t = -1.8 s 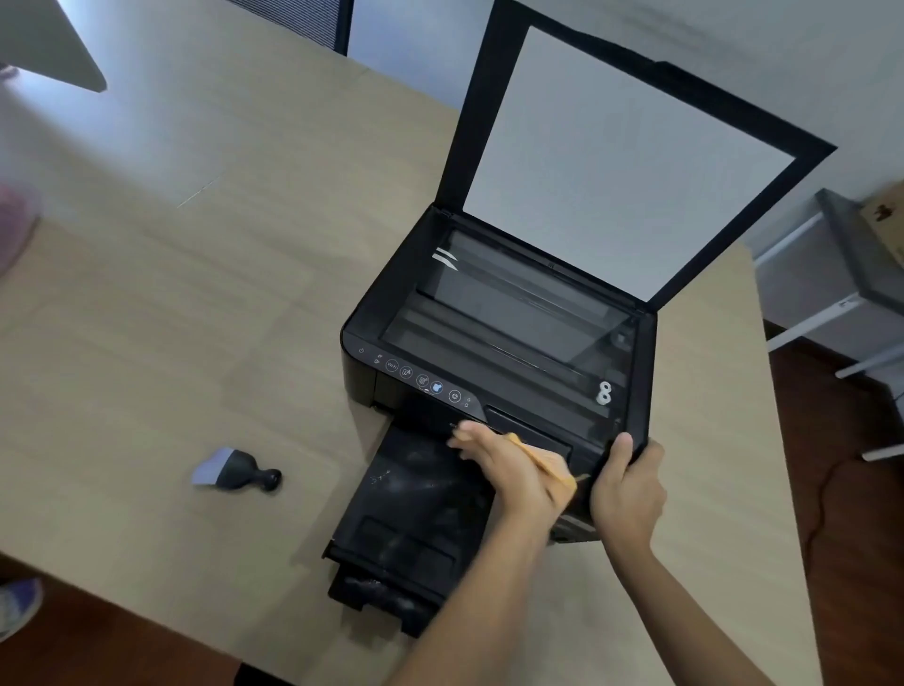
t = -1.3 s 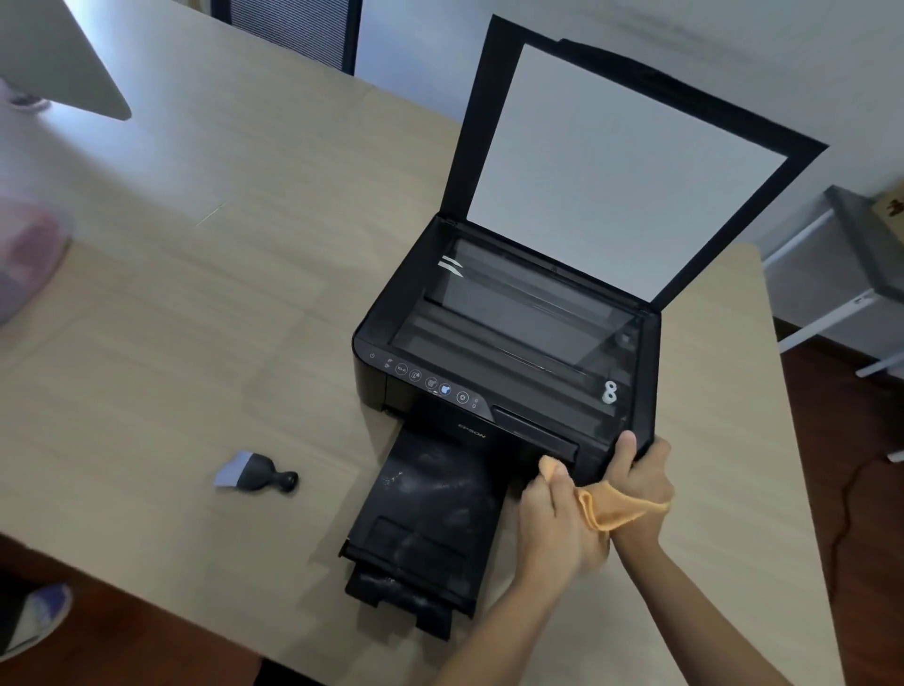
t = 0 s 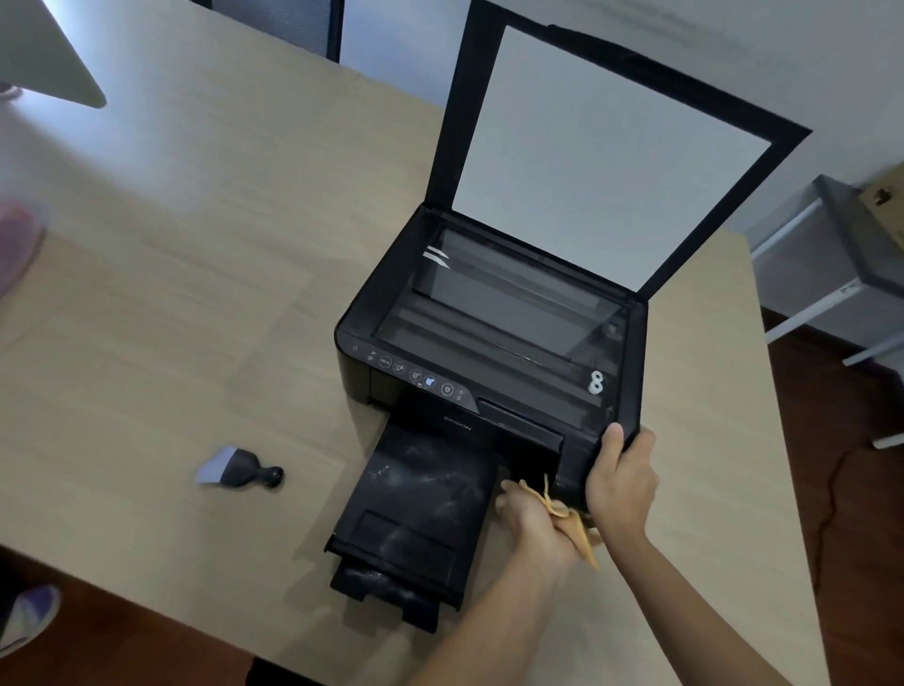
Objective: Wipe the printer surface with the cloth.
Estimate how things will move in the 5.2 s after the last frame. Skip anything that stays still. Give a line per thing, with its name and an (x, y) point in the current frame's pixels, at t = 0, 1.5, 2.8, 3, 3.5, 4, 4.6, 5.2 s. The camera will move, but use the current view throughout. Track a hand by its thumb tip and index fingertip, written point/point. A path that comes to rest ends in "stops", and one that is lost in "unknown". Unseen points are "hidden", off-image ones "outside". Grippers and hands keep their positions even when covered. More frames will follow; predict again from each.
orange cloth: (568, 523) (357, 336) (376, 360) (399, 349) (558, 402) (577, 410) (579, 417) (380, 449)
left hand: (505, 480)/(532, 491) (395, 362)/(396, 330) (363, 303)/(366, 296) (377, 301)/(367, 279) (615, 453)/(609, 411) (633, 460)/(634, 411) (608, 478)/(640, 455) (381, 387)/(418, 384)
right hand: (622, 427)/(622, 440) (619, 423)/(621, 439) (646, 429)/(620, 432) (652, 451)/(613, 462) (661, 466)/(622, 438) (665, 466)/(630, 437) (677, 479)/(635, 449) (421, 426)/(398, 436)

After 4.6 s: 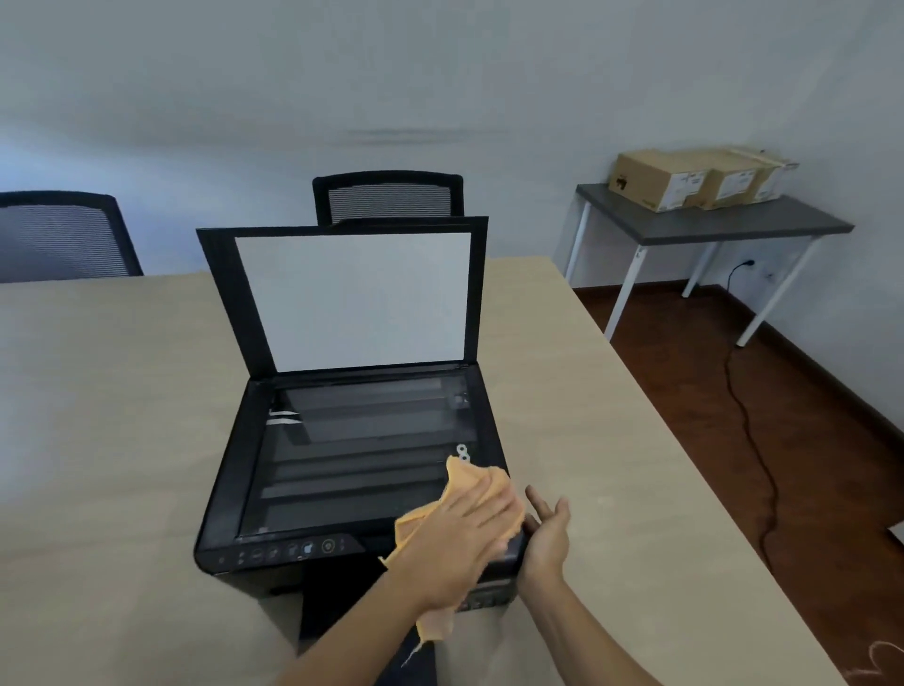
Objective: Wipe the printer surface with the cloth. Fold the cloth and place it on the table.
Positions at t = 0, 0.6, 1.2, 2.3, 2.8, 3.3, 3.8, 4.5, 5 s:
orange cloth: (455, 498) (223, 685) outside outside outside outside (74, 615) (60, 630) (8, 619)
left hand: (500, 538)/(517, 499) (198, 627)/(253, 588) outside (26, 676)/outside outside outside outside outside outside
right hand: (560, 499)/(522, 490) (270, 627)/(266, 642) outside/(101, 617) outside (31, 627)/(66, 619) (99, 544)/(112, 560) (202, 585)/(200, 593) (161, 621)/(165, 620) (67, 580)/(81, 589)

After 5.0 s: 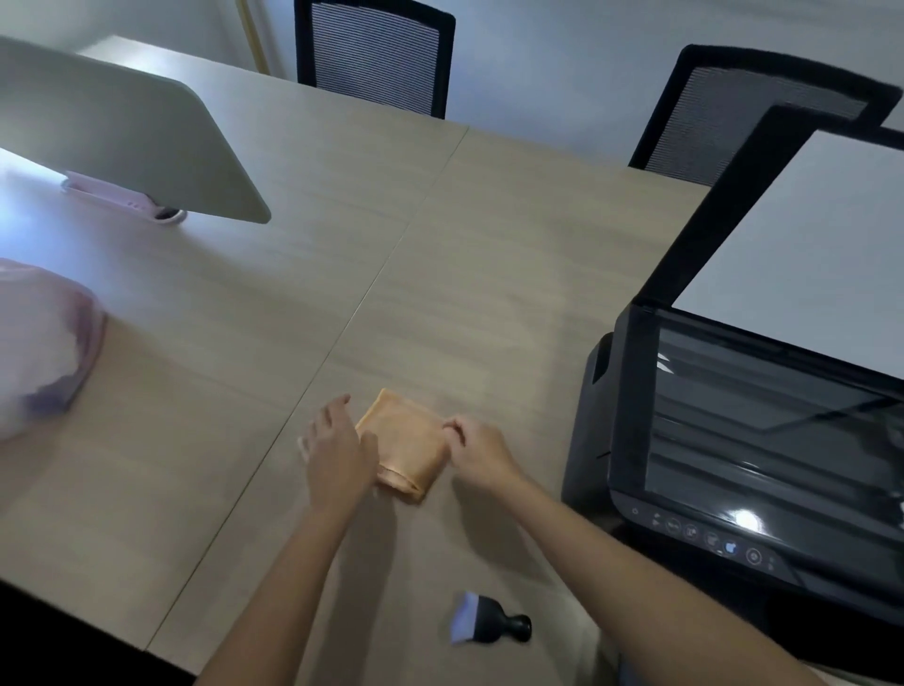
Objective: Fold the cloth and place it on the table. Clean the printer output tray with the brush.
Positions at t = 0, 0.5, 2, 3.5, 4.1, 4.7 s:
orange cloth: (404, 444) (435, 461) (516, 550) stops
small black brush with pale bristles: (489, 621) (489, 621) outside outside outside (688, 622)
left hand: (359, 436)/(349, 406) (434, 518)/(440, 495) (551, 625)/(564, 638) outside outside outside
right hand: (442, 430)/(441, 439) (484, 504)/(472, 470) outside outside outside (719, 656)/(702, 626)

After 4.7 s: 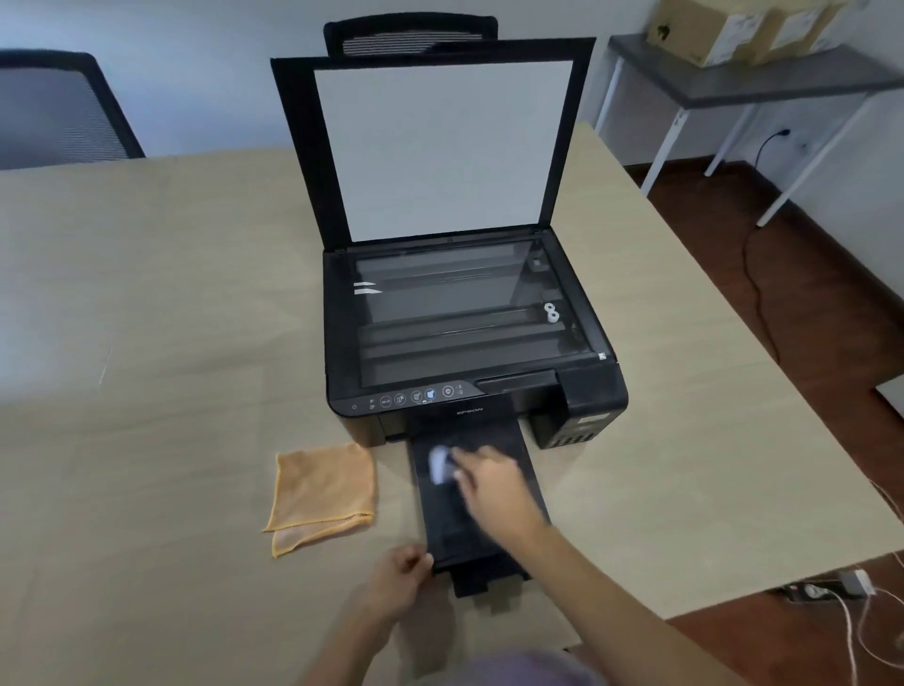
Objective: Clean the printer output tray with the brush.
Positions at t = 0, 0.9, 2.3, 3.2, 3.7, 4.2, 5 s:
small black brush with pale bristles: (449, 465) (437, 442) (531, 455) (548, 537) (524, 514) (467, 497) (527, 459)
right hand: (465, 473)/(455, 461) (441, 446)/(436, 440) (551, 469)/(541, 475) (555, 526)/(549, 538) (531, 506)/(518, 501) (477, 491)/(464, 479) (537, 465)/(528, 459)

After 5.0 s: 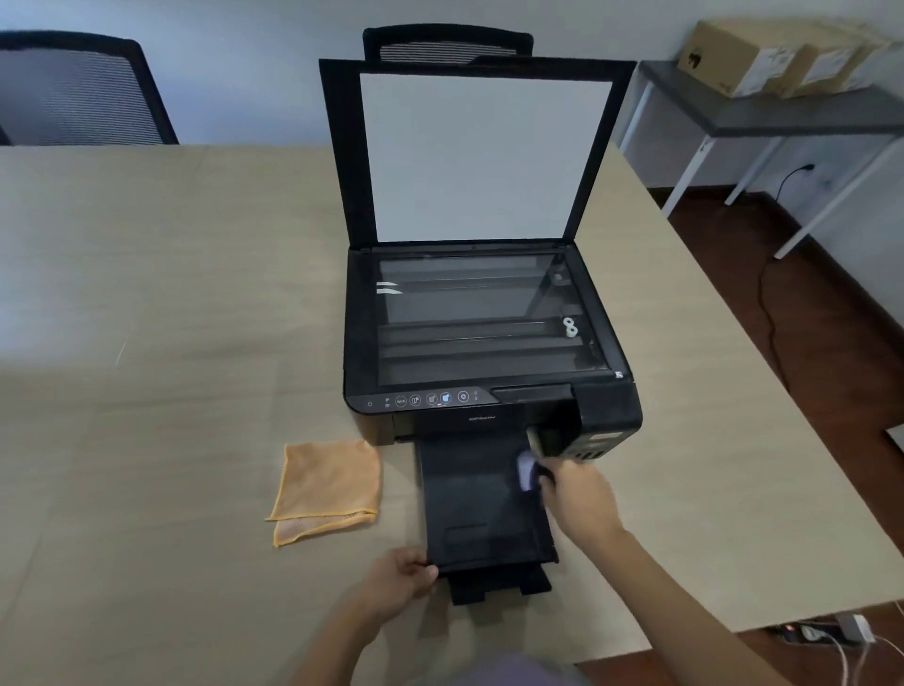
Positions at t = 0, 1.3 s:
small black brush with pale bristles: (535, 471) (391, 545)
left hand: (436, 574)/(442, 576) (393, 574)/(390, 550)
right hand: (545, 478)/(535, 471) (402, 549)/(405, 536)

